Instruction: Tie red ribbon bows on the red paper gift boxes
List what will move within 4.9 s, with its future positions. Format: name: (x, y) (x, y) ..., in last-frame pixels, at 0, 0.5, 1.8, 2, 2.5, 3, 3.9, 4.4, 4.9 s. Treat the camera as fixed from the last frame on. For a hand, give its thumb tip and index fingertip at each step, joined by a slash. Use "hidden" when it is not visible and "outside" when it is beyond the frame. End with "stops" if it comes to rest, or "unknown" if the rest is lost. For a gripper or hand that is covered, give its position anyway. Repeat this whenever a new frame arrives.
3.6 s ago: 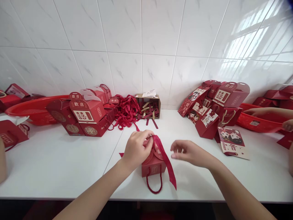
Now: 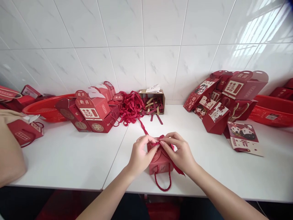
red gift box with rope handle: (160, 160) (161, 161) (163, 169) (162, 168) (162, 170) (160, 170) (159, 170) (160, 171) (162, 170)
red satin ribbon: (160, 142) (158, 143) (160, 155) (159, 155) (158, 160) (152, 163) (153, 165) (155, 163) (160, 160)
left hand: (156, 145)/(155, 146) (157, 142)/(154, 144) (157, 151)/(160, 151) (156, 153)/(160, 153) (154, 157)/(157, 156) (156, 155)/(156, 155) (160, 159)/(153, 156) (166, 156)/(155, 158) (166, 162)/(159, 158)
right hand: (162, 143)/(158, 141) (161, 143)/(158, 148) (180, 156)/(173, 154) (184, 194)/(177, 184) (167, 155)/(156, 154) (168, 161)/(154, 164) (166, 166)/(156, 167) (169, 159)/(160, 165) (174, 151)/(173, 148)

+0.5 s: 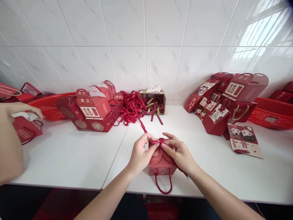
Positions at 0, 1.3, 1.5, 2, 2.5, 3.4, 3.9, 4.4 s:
red gift box with rope handle: (162, 161) (163, 169) (162, 168) (162, 170) (161, 170) (159, 170) (161, 172) (162, 170)
red satin ribbon: (160, 142) (162, 155) (162, 155) (161, 160) (155, 163) (155, 164) (158, 163) (163, 159)
left hand: (158, 142)/(155, 144) (158, 151)/(161, 151) (156, 153)/(161, 153) (155, 157)/(157, 156) (157, 155)/(156, 155) (161, 160)/(154, 156) (166, 156)/(155, 158) (166, 162)/(160, 158)
right hand: (162, 144)/(159, 148) (181, 156)/(174, 154) (185, 194)/(178, 184) (168, 155)/(157, 153) (169, 161)/(155, 164) (167, 166)/(156, 167) (170, 159)/(161, 165) (175, 151)/(173, 148)

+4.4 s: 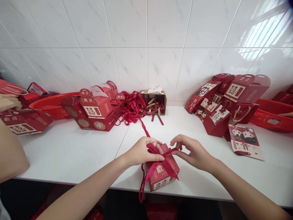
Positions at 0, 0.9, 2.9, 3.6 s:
red gift box with rope handle: (162, 169) (161, 169) (175, 104) (175, 104)
red satin ribbon: (161, 156) (159, 155) (175, 98) (175, 98)
red satin ribbon: (145, 128) (145, 128) (142, 128) (147, 142)
left hand: (165, 161)/(159, 157) (165, 159)/(158, 156) (148, 135)/(148, 133) (146, 138)/(152, 137)
right hand: (175, 150)/(173, 147) (175, 148)/(183, 147) (187, 89)/(184, 88) (158, 163)/(149, 155)

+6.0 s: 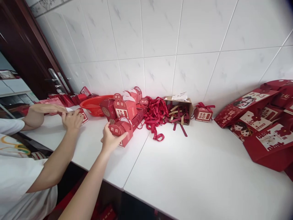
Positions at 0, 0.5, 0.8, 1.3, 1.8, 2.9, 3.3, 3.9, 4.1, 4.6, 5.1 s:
red gift box with rope handle: (146, 144) (184, 168) (187, 168) (188, 168) (190, 175) (186, 175) (181, 173) (178, 174) (178, 175) stops
red satin ribbon: hidden outside (236, 209) (234, 208) (231, 211) (221, 177) (199, 163) (191, 172) (192, 174) (193, 180) (193, 178)

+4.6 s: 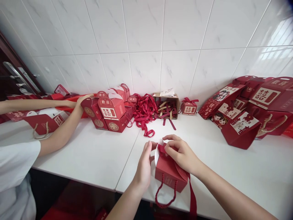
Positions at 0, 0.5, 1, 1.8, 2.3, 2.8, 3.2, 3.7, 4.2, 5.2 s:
red gift box with rope handle: (170, 167) (171, 168) (170, 166) (173, 164) (175, 166) (176, 165) (175, 165) (183, 166) (185, 166) (186, 168)
red satin ribbon: (183, 168) (183, 167) (188, 173) (179, 152) (186, 163) (185, 159) (181, 159) (184, 159) (182, 159) (184, 154)
left hand: (152, 142)/(159, 146) (158, 139)/(158, 144) (152, 146)/(153, 148) (144, 140)/(145, 140) (165, 150)/(160, 159) (166, 156)/(156, 157) (165, 154)/(159, 159) (163, 161)/(157, 169) (147, 160)/(140, 166) (157, 152)/(157, 153)
right hand: (166, 148)/(168, 158) (168, 147)/(172, 156) (163, 149)/(167, 159) (193, 157)/(193, 162) (190, 163)/(201, 174) (195, 162)/(197, 163) (192, 162)/(206, 165) (202, 162)/(216, 163) (214, 166)/(226, 172) (218, 160)/(217, 162)

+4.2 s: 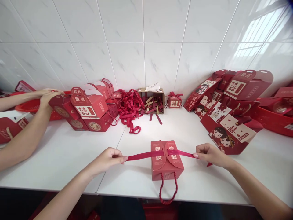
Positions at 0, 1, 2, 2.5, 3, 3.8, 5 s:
red satin ribbon: (165, 153) (166, 148) (184, 132) (185, 132) (175, 118) (167, 120) (163, 151)
left hand: (130, 159)/(123, 166) (139, 149)/(139, 151) (154, 100)/(157, 98) (156, 96)/(161, 92) (171, 122)/(150, 87) (160, 125)/(154, 98) (158, 156)/(157, 146)
right hand: (192, 155)/(204, 159) (196, 149)/(196, 151) (193, 102)/(187, 101) (192, 102)/(191, 99) (175, 122)/(167, 125) (186, 125)/(177, 123) (169, 159)/(167, 139)

